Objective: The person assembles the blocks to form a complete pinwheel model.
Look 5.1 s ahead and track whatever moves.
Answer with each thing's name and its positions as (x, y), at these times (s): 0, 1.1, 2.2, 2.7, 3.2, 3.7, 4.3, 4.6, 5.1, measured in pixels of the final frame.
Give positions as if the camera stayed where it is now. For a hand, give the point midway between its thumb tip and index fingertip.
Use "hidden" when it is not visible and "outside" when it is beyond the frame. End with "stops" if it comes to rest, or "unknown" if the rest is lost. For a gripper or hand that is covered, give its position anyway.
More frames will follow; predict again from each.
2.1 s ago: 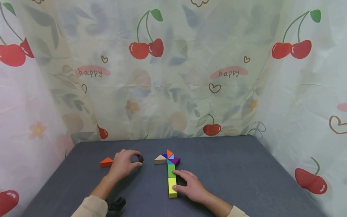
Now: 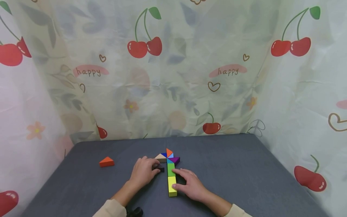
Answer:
dark brown triangular block: (160, 168) (162, 161) stops
left hand: (161, 165) (161, 162) (161, 161) (161, 161) (152, 158) (139, 153) (127, 151) (120, 153) (115, 158)

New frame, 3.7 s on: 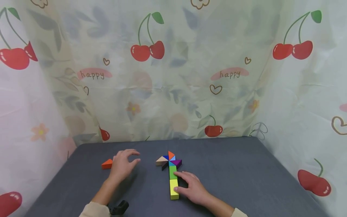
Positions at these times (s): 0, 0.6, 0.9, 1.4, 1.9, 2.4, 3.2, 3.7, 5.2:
orange triangular block: (108, 164) (109, 164) (110, 164) (110, 163) (113, 164) (125, 160) (140, 157) (148, 163) (161, 173)
left hand: (141, 155) (129, 153) (122, 155) (117, 161) (116, 162) (128, 158) (143, 155) (151, 161) (163, 174)

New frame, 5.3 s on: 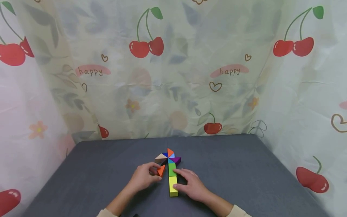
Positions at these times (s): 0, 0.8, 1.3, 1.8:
orange triangular block: (161, 171) (165, 169) (166, 166) (166, 165)

